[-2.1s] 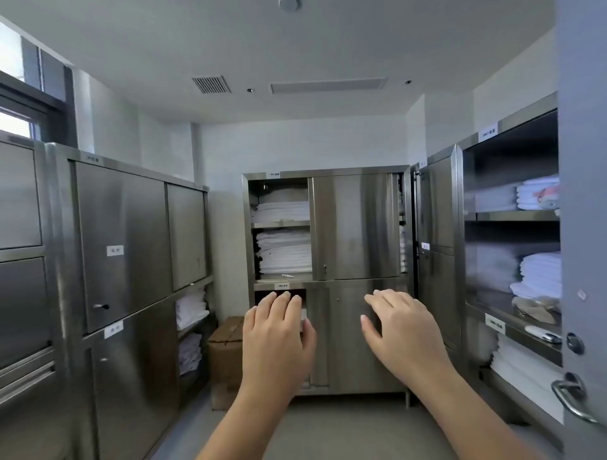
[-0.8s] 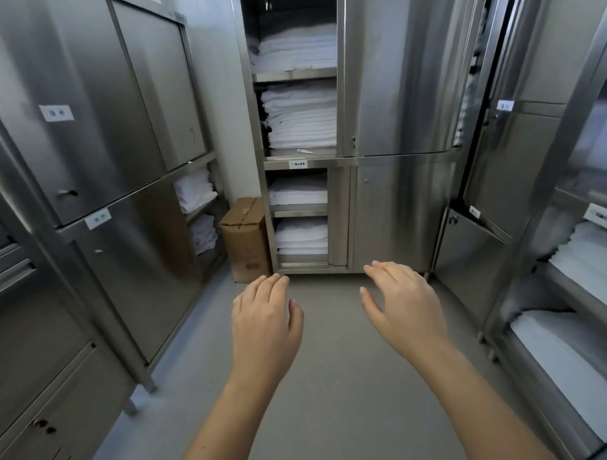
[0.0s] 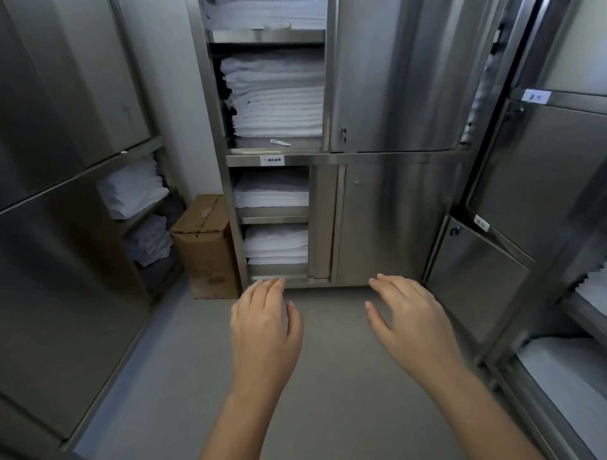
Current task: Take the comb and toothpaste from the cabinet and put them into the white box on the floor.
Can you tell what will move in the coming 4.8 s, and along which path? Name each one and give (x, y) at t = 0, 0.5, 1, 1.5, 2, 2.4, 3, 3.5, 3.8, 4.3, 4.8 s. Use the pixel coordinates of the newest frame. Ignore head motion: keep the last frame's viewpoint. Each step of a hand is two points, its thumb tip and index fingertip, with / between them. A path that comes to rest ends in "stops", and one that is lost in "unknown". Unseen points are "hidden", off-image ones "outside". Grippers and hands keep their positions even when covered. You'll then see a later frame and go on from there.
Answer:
left hand: (287, 309)/(282, 285) (241, 229)/(238, 216) (285, 184)/(282, 176) (285, 176)/(283, 168) (260, 157)/(259, 151) (260, 156)/(259, 150) (261, 156)/(259, 152) (261, 158)/(259, 154) (259, 159)/(260, 155) (258, 159)/(260, 155) (262, 156)/(264, 154)
right hand: (371, 309)/(374, 286) (294, 222)/(297, 212) (329, 176)/(331, 170) (321, 167)/(323, 162) (285, 149)/(286, 145) (283, 143)/(285, 139) (282, 144)/(282, 140) (288, 147)/(284, 144) stops

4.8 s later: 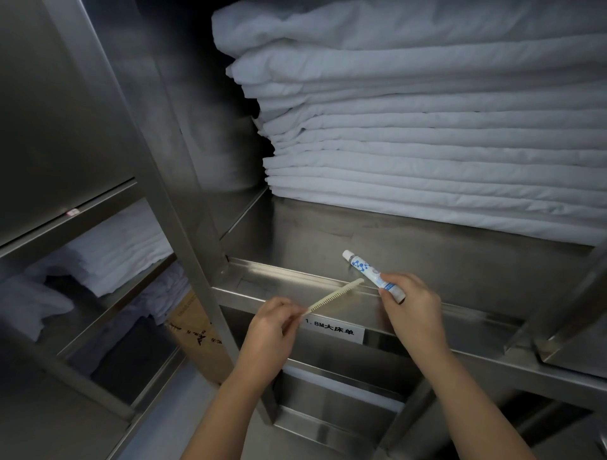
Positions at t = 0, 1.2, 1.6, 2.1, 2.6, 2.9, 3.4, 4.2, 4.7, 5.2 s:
cream plastic comb: (314, 306) (147, 406) outside hidden hidden hidden hidden hidden hidden hidden
blue and white toothpaste tube: (374, 275) (222, 338) outside hidden hidden hidden hidden hidden hidden hidden
left hand: (298, 317)/(305, 309) (157, 427)/(146, 418) outside unknown
right hand: (387, 290)/(381, 277) (238, 361)/(230, 338) outside unknown

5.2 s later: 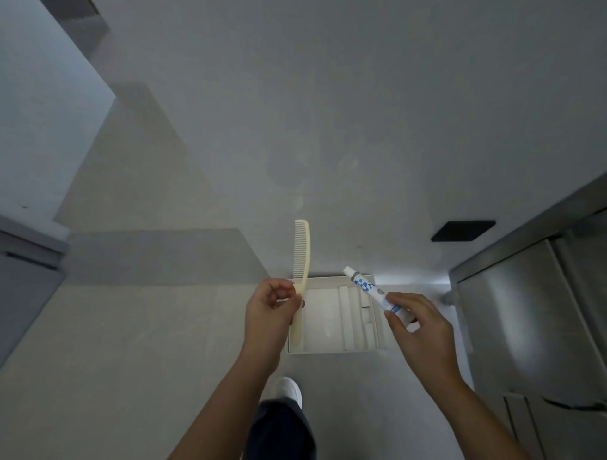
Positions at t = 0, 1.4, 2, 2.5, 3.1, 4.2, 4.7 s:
cream plastic comb: (301, 284) (315, 305) (341, 311) (353, 318) (360, 325) stops
blue and white toothpaste tube: (378, 295) (352, 300) (356, 305) stops
left hand: (297, 297)/(294, 288) (314, 315)/(312, 311) (338, 318)/(337, 314) (352, 323)/(351, 316) (356, 331)/(356, 325) (323, 267)/(319, 264) (360, 168)/(332, 177)
right hand: (386, 315)/(385, 297) (356, 308)/(358, 304) (366, 310)/(369, 299) (383, 325)/(385, 313) (383, 327)/(383, 317) (376, 274)/(380, 261) (502, 181)/(518, 141)

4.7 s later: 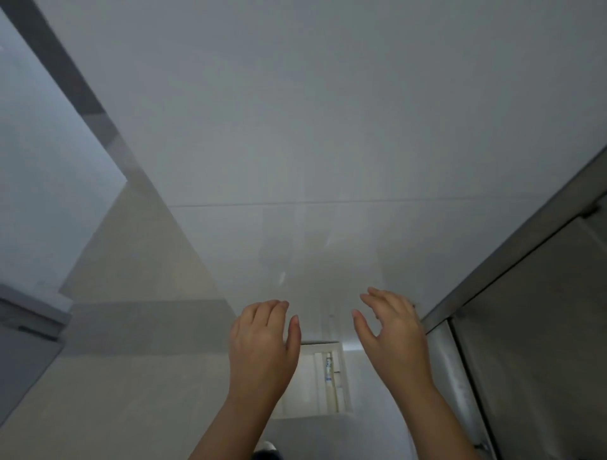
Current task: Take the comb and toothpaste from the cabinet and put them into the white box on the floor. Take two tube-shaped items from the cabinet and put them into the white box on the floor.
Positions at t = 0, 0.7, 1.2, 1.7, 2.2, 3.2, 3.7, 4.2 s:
left hand: (294, 319)/(287, 314) outside unknown
right hand: (356, 316)/(362, 299) outside/(182, 420) unknown

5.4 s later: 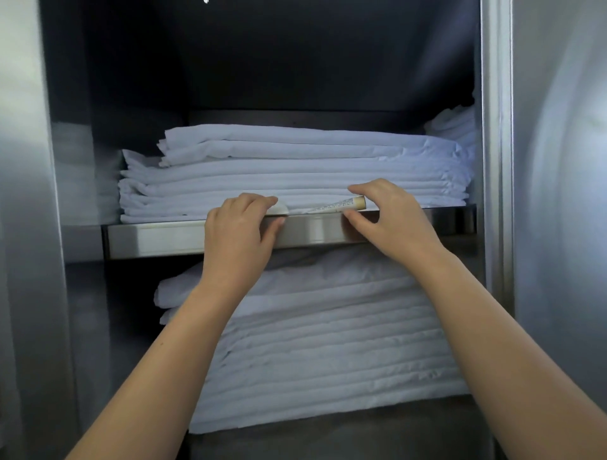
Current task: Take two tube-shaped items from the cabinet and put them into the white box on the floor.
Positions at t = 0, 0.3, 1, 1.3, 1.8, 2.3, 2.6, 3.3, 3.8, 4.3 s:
wide white tube with white cap: (277, 209) (278, 210) (279, 199) (302, 208) (387, 310) (518, 459) outside hidden hidden hidden
small tube with yellow cap: (337, 206) (337, 206) (342, 201) (380, 202) (432, 265) (553, 404) outside hidden hidden hidden
left hand: (278, 215)/(272, 200) (274, 216)/(275, 210) (256, 186)/(258, 193) (262, 195)/(264, 199) (359, 286)/(365, 286) (485, 409)/(496, 416) outside unknown
right hand: (347, 208)/(347, 187) (347, 210)/(343, 197) (352, 206)/(350, 190) (393, 207)/(393, 187) (450, 269)/(453, 248) (580, 424)/(581, 399) outside unknown

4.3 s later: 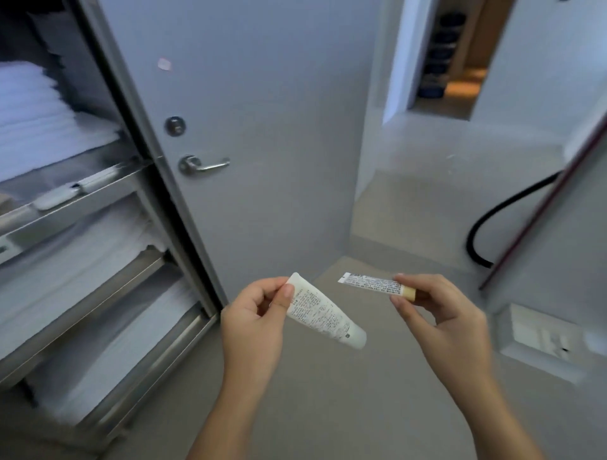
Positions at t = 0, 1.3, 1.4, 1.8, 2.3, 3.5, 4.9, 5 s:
wide white tube with white cap: (322, 312) outside outside outside outside (598, 298) (566, 339) (568, 340)
small tube with yellow cap: (377, 285) outside outside outside outside outside (593, 347) (592, 348)
left hand: (288, 286)/(295, 278) outside outside outside outside (576, 294)/(578, 287) (553, 343)/(556, 342) (557, 346)/(561, 345)
right hand: (391, 299)/(392, 282) outside outside outside outside outside (598, 354)/(599, 348) (597, 354)/(598, 349)

